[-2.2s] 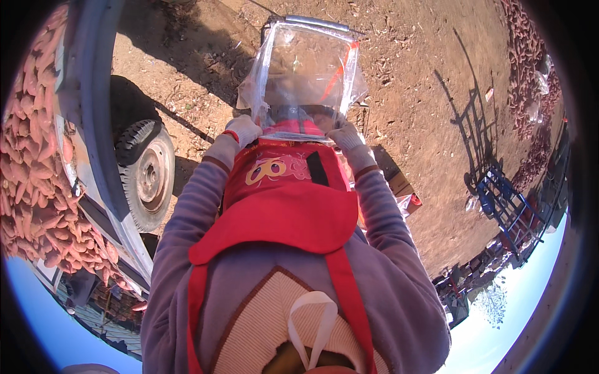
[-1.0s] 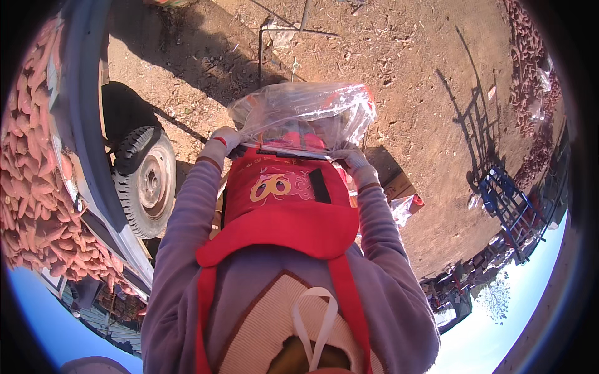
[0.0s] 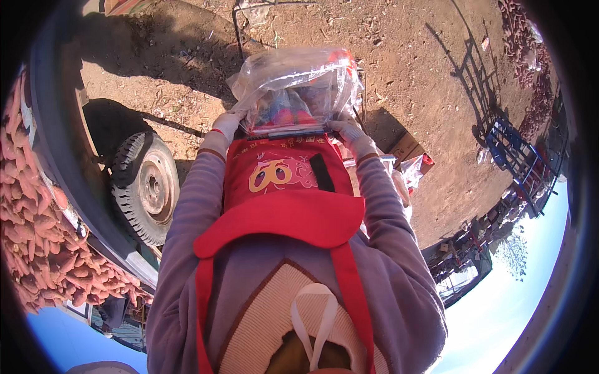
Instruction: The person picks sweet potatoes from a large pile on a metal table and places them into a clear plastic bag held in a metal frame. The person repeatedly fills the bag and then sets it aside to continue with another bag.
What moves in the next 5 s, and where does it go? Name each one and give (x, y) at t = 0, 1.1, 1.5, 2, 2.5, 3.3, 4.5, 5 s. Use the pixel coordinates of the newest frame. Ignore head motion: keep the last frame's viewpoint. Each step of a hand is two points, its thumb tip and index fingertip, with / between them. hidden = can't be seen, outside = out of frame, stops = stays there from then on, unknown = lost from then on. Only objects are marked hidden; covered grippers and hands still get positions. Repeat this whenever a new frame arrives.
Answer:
clear plastic bag: (298, 91) (277, 64) (281, 51) (268, 39) (272, 35) (273, 30) (276, 31) (279, 28)
left hand: (244, 108)/(244, 111) (234, 17)/(231, 17) (234, 17)/(232, 7) (207, 1)/outside outside (220, 9)/outside (221, 10)/outside (217, 7)/outside
right hand: (326, 123)/(324, 119) (305, 9)/(321, 0) outside outside outside outside (331, 4)/outside outside

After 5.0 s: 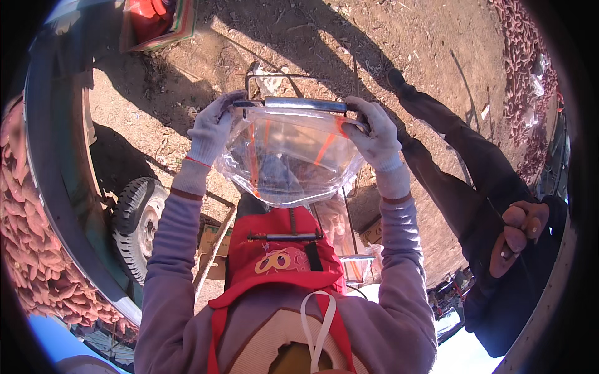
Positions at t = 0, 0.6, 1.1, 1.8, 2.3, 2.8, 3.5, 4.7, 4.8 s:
clear plastic bag: (290, 156) (291, 152) (286, 153) (286, 143) (294, 152) (286, 140) (284, 160) (298, 132) (295, 134)
left hand: (231, 110)/(241, 92) (235, 108)/(245, 94) (237, 112)/(244, 103) (242, 108)/(245, 105) (252, 155)/(258, 153) (218, 180)/(213, 172) (254, 193)/(251, 198) (271, 148)/(264, 146) (264, 159)/(260, 160)
right hand: (346, 128)/(351, 102) (351, 119)/(352, 103) (356, 117)/(352, 107) (345, 112)/(343, 102) (353, 118)/(350, 113) (354, 145)/(355, 130) (323, 199)/(322, 199) (327, 195)/(332, 191) (328, 195)/(334, 195)

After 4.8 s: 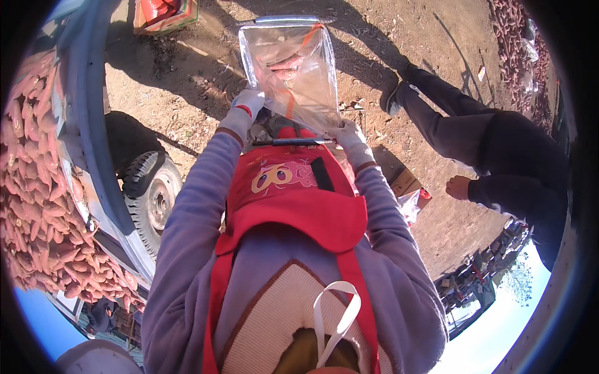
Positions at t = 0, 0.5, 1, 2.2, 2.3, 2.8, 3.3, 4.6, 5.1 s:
left hand: (266, 97)/(262, 101) (256, 128)/(253, 129) (256, 133)/(253, 141) (246, 164)/(250, 163) (243, 156)/(245, 153) (263, 105)/(257, 110) (252, 135)/(247, 138) (254, 127)/(252, 131) (254, 52)/(236, 33)
right hand: (330, 131)/(336, 132) (326, 135)/(326, 135) (326, 134)/(324, 135) (324, 132)/(324, 134) (325, 133)/(326, 135) (327, 133)/(328, 133) (326, 128)/(326, 130) (318, 121)/(321, 125) (301, 42)/(309, 13)

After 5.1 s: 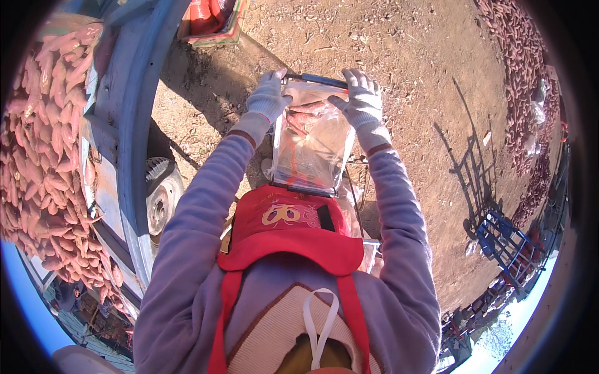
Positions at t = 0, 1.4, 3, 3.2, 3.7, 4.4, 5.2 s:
tapered sweet potato: hidden hidden (82, 220) (82, 220) (81, 196) (105, 204) (88, 231)
slender sweet potato: hidden hidden (78, 201) (78, 201) (78, 201) (80, 188) (78, 230)
left hand: (290, 97)/(278, 73) (280, 89)/(286, 79) (172, 271)/(167, 249) (123, 268)/(122, 255) (80, 194)/(80, 191) (94, 194)/(86, 192) (102, 251)/(117, 249)
right hand: (334, 98)/(347, 72) (352, 113)/(362, 88) (365, 108)/(364, 106) (357, 119)/(359, 112) (87, 193)/(91, 180) (84, 200)/(89, 195) (68, 238)/(71, 218)

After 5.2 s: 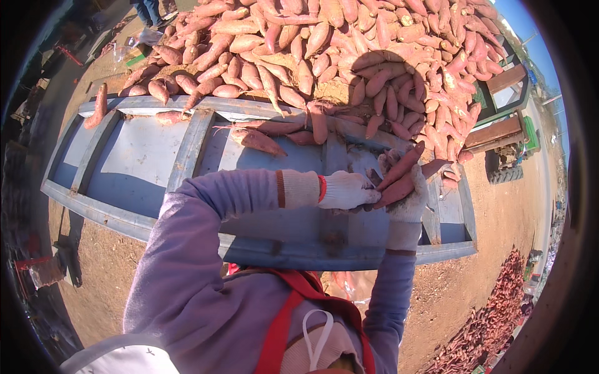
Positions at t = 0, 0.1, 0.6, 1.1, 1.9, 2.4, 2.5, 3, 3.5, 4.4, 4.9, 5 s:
tapered sweet potato: (401, 189) (402, 193) (410, 231) (394, 247) outside hidden hidden hidden hidden hidden hidden hidden
slender sweet potato: (401, 166) (404, 167) (417, 208) (406, 234) (306, 370) hidden hidden hidden hidden hidden hidden hidden
small sweet potato: (227, 91) (227, 91) (252, 79) (403, 254) (335, 349) hidden hidden hidden hidden hidden hidden hidden
pointed sweet potato: (292, 97) (292, 97) (292, 97) hidden hidden hidden (293, 97) (334, 140) (312, 150) (303, 148) (379, 226) (385, 276)
oblong sweet potato: (318, 122) (318, 122) (318, 122) (318, 122) (318, 122) (318, 122) (318, 122) (322, 123) (319, 116) (344, 189) (356, 237) (355, 276)
large sweet potato: hidden hidden hidden hidden hidden hidden hidden hidden (263, 78) (266, 66) (348, 120) (387, 181)
left hand: (377, 198)/(362, 209) (380, 208)/(368, 202) (275, 101)/(264, 87) (369, 236)/(379, 225) (324, 338)/(331, 332) (326, 124)/(321, 107) (299, 96)/(297, 79) (324, 97)/(316, 91) (256, 96)/(260, 65) (243, 64)/(257, 65) (340, 81)/(347, 79) (395, 153)/(393, 162)
right hand: (419, 169)/(403, 152) (418, 171)/(405, 152) (421, 213)/(417, 204) (418, 240)/(411, 214) (302, 365)/(308, 373) (370, 344)/(373, 342) (407, 316)/(411, 313) (342, 115)/(336, 115) (316, 121)/(313, 125) (311, 112)/(302, 112) (400, 222)/(381, 208) (401, 279)/(388, 263)

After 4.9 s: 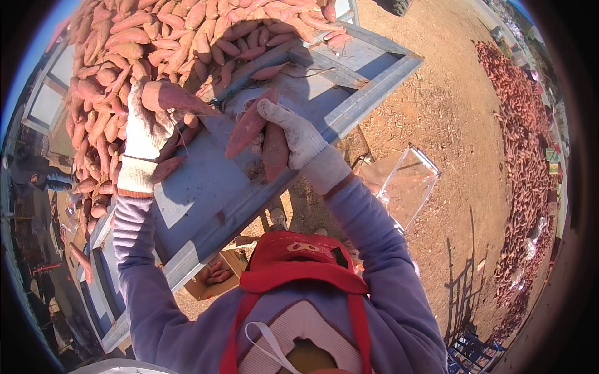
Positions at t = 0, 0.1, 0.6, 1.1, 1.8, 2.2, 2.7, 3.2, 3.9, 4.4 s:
pointed sweet potato: (249, 125) (310, 151) (394, 305) hidden hidden hidden hidden hidden hidden hidden
oblong sweet potato: (275, 151) (313, 178) (374, 308) hidden hidden hidden hidden hidden hidden hidden
large sweet potato: (171, 98) (221, 95) (414, 188) hidden hidden hidden hidden hidden hidden hidden
short sweet potato: hidden hidden hidden hidden (209, 113) (209, 156) (243, 145) (417, 291) hidden hidden
thick sweet potato: (167, 169) (167, 169) (167, 169) (167, 169) (167, 169) (175, 186) (216, 133) (427, 278) hidden hidden
long thin sweet potato: (165, 153) (165, 153) (165, 153) (165, 153) (165, 153) (165, 153) (167, 152) (160, 155) (327, 233) (419, 267)
left hand: (143, 89)/(153, 80) (203, 77)/(224, 80) (411, 174)/(407, 167) (245, 138)/(248, 135) (159, 116)/(152, 105) (176, 174)/(176, 168) (164, 149)/(152, 145) (169, 149)/(166, 146) (192, 85)/(189, 84) (388, 274)/(392, 265)
right hand: (266, 103)/(248, 114) (339, 138)/(314, 140) (396, 303)/(397, 304) (435, 230)/(434, 228) (193, 87)/(193, 95) (193, 147)/(196, 152) (228, 121)/(224, 116) (436, 280)/(436, 270) (401, 305)/(403, 312) (426, 260)/(419, 258)

